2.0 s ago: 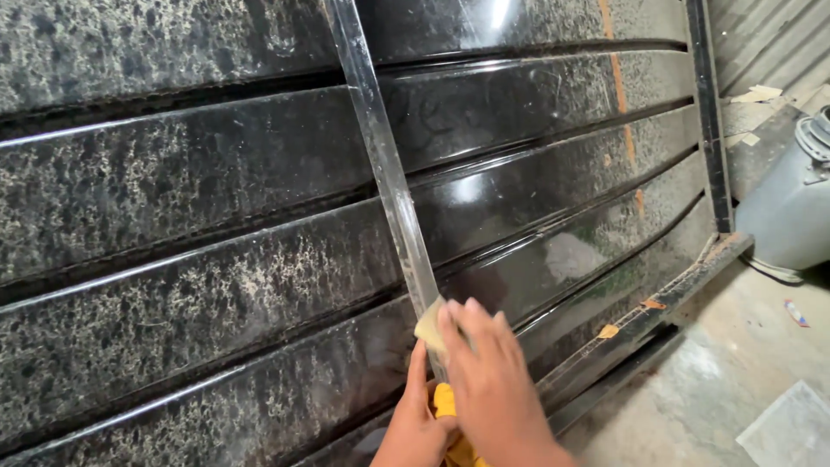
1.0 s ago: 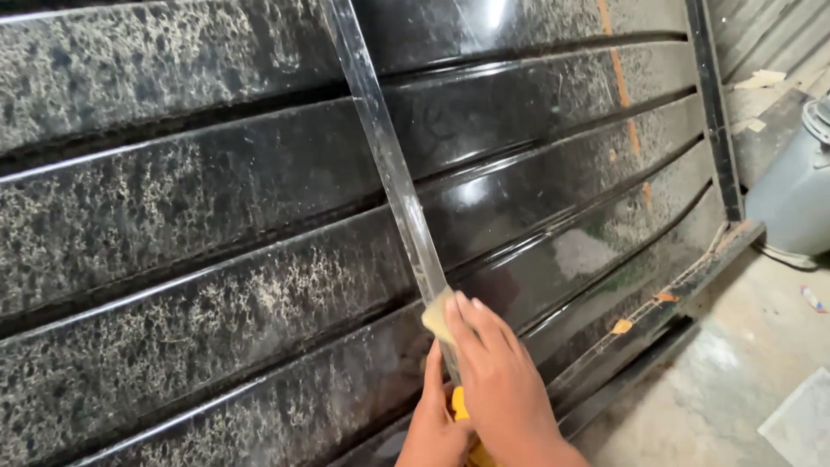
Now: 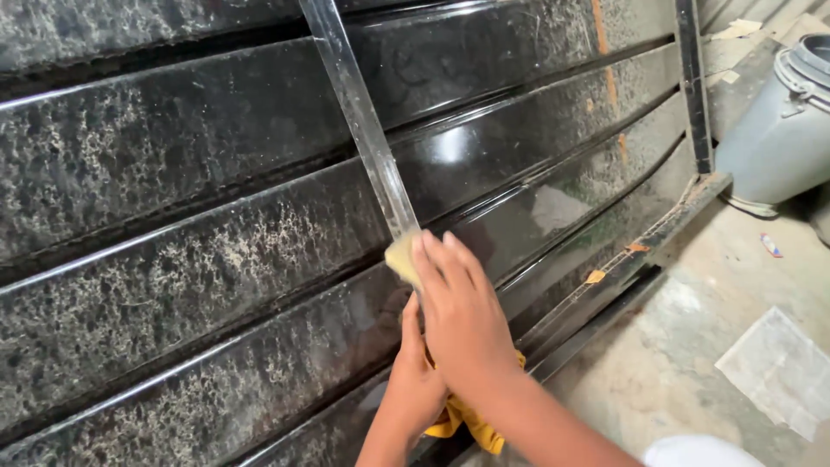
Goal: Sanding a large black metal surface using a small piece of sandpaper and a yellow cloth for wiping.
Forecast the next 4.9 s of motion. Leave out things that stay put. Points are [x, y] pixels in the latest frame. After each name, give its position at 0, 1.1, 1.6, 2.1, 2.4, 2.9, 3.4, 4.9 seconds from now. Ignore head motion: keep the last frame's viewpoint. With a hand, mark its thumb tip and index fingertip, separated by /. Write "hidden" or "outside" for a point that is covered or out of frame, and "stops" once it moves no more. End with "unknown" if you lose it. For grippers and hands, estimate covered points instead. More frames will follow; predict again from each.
small beige sandpaper piece: [403, 258] [425, 276] [412, 273] [414, 279] [391, 232] [404, 256] [398, 251] [417, 283]
yellow cloth: [469, 418] [461, 411] [469, 413] [478, 416] [479, 406] [473, 403] [475, 401] [474, 408]
left hand: [466, 358]/[423, 290] [458, 358]/[421, 288] [460, 362]/[420, 292] [461, 368]/[426, 295] [464, 369]/[459, 348] stops
right hand: [423, 292]/[417, 242] [441, 305]/[425, 263] [437, 295]/[413, 253] [442, 302]/[414, 259] [422, 263]/[399, 220] [431, 283]/[410, 243] [426, 273]/[402, 234] [443, 302]/[421, 264]

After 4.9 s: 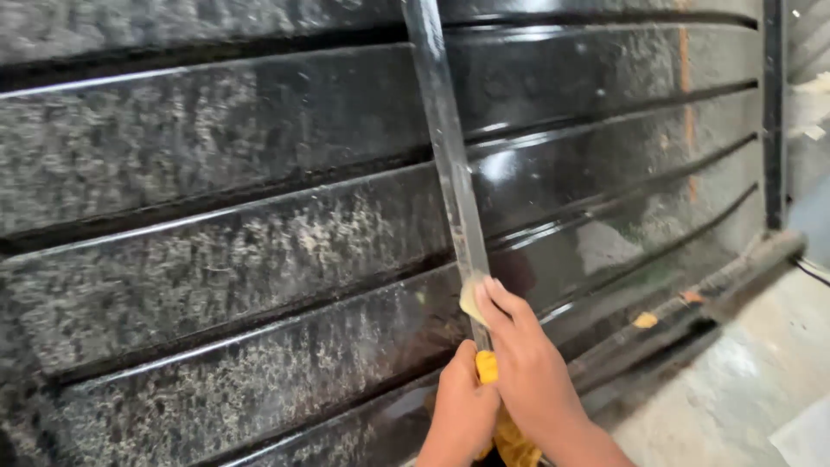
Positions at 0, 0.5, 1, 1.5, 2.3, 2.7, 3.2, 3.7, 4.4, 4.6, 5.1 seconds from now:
small beige sandpaper piece: [473, 297] [473, 306] [467, 305] [473, 268] [477, 277] [486, 287] [481, 273] [479, 259] [479, 275] [462, 258] [470, 239]
yellow cloth: [506, 431] [493, 384] [488, 406] [514, 425] [506, 428] [506, 428] [507, 425] [511, 423] [511, 432] [512, 440] [510, 422]
right hand: [496, 319]/[481, 279] [502, 328]/[482, 290] [493, 328]/[476, 287] [493, 301]/[478, 261] [500, 307]/[487, 264] [502, 320]/[494, 275] [501, 309]/[490, 263] [496, 297]/[487, 254] [494, 306]/[485, 265] [481, 293]/[476, 248] [484, 276]/[480, 236]

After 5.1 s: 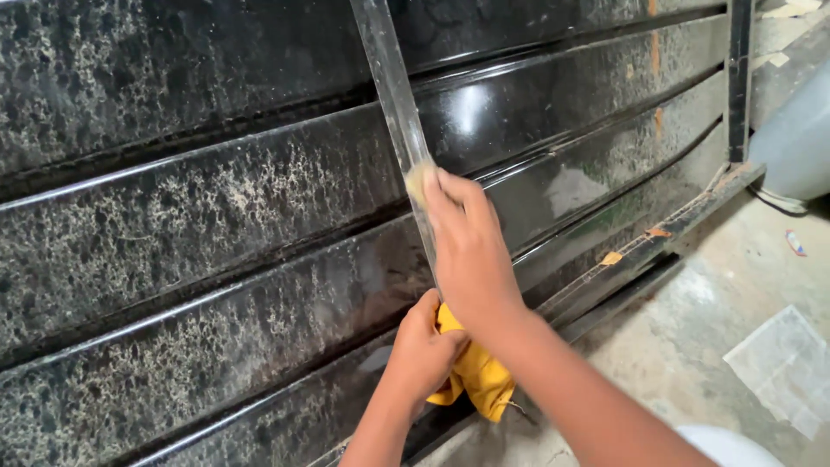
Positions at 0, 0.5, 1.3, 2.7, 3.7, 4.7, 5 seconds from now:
small beige sandpaper piece: [419, 184] [405, 177] [419, 198] [414, 243] [425, 261] [417, 215] [438, 259]
left hand: [469, 328]/[462, 315] [469, 334]/[471, 303] [470, 337]/[453, 320] [466, 328]/[447, 318] [469, 331]/[448, 322] stops
right hand: [438, 224]/[429, 179] [432, 222]/[415, 175] [431, 237]/[420, 195] [435, 270]/[414, 232] [441, 283]/[423, 242] [444, 247]/[416, 211] [457, 282]/[432, 244]

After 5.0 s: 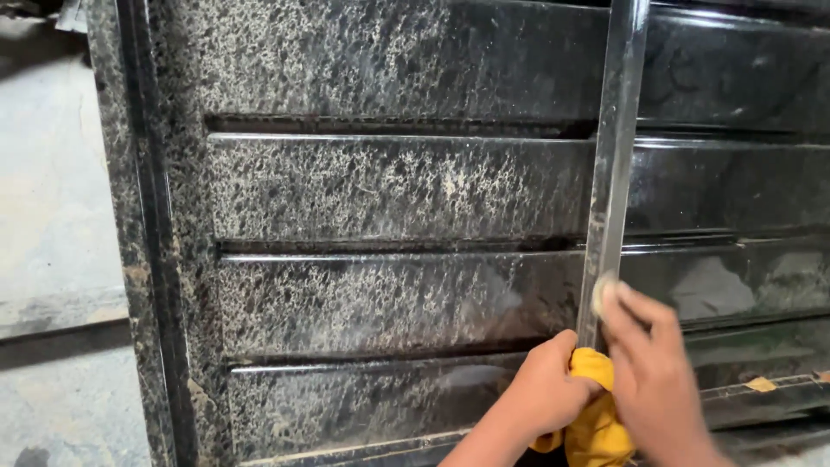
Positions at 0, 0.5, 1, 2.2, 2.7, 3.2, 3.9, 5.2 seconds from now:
small beige sandpaper piece: [603, 294] [605, 309] [613, 207] [593, 287] [606, 219] [606, 283] [594, 275] [584, 292]
yellow cloth: [595, 419] [589, 417] [615, 409] [613, 394] [610, 400] [623, 414] [610, 410] [609, 407]
left hand: [597, 379]/[579, 364] [597, 382]/[576, 365] [601, 382]/[577, 364] [606, 383]/[585, 360] [601, 381]/[587, 358] [610, 385]/[593, 370] [611, 379]/[607, 345] [605, 382]/[608, 353]
right hand: [613, 325]/[605, 278] [612, 343]/[605, 298] [625, 257]/[614, 211] [645, 309]/[586, 278] [643, 284]/[589, 258] [648, 297]/[597, 282] [645, 276]/[583, 267] [628, 301]/[582, 295]

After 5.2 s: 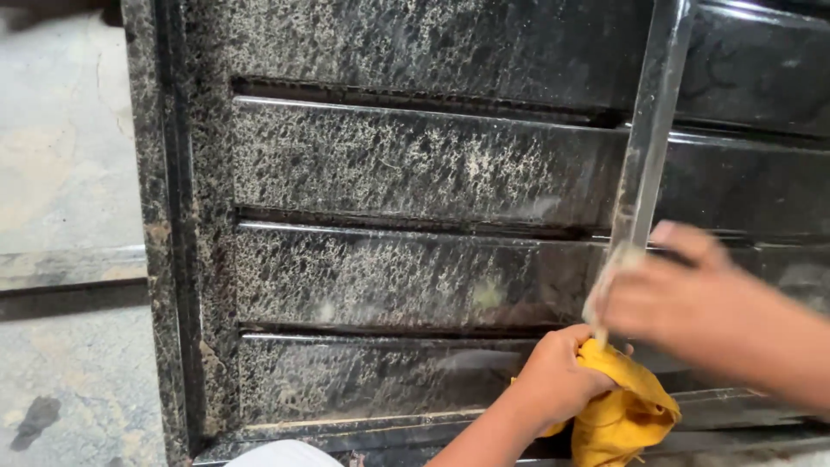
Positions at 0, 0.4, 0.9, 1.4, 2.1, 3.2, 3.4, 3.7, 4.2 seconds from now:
small beige sandpaper piece: [607, 291] [610, 234] [618, 231] [606, 231] [628, 198] [595, 309] [599, 312] [593, 271] [596, 246]
yellow cloth: [622, 406] [617, 409] [618, 409] [616, 403] [615, 404] [616, 409] [614, 410] [606, 412] [601, 407]
left hand: [620, 381]/[624, 353] [619, 377]/[624, 349] [616, 380]/[620, 352] [619, 376]/[620, 350] [614, 378]/[614, 353] [605, 380]/[608, 350] [601, 381]/[605, 349] stops
right hand: [652, 302]/[605, 293] [662, 257]/[605, 258] [661, 266]/[618, 255] [644, 274]/[604, 271] [659, 266]/[614, 262] [630, 301]/[594, 292] [636, 305]/[597, 298] [636, 300]/[607, 300] [639, 290]/[606, 290]

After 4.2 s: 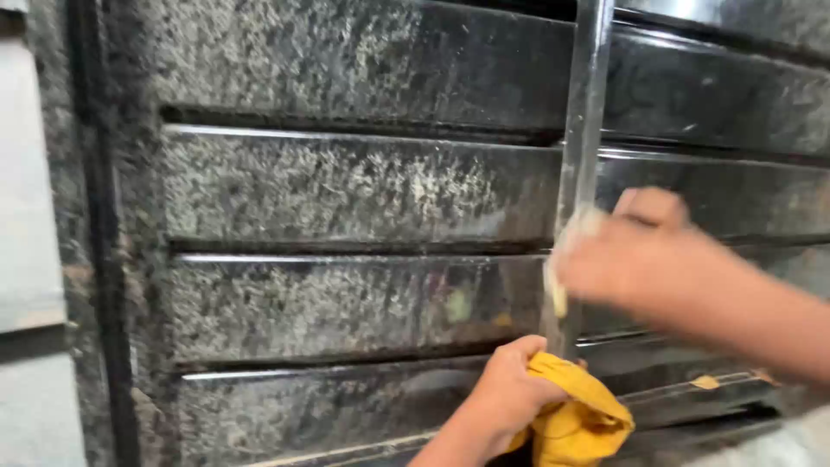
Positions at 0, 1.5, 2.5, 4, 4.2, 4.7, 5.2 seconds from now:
small beige sandpaper piece: [568, 257] [584, 227] [571, 287] [572, 284] [588, 245] [583, 278] [564, 305]
right hand: [610, 299]/[579, 300] [613, 285]/[576, 289] [605, 302]/[575, 302] [607, 318]/[574, 315] [627, 296]/[577, 290] [618, 309]/[574, 300] [607, 318]/[572, 318]

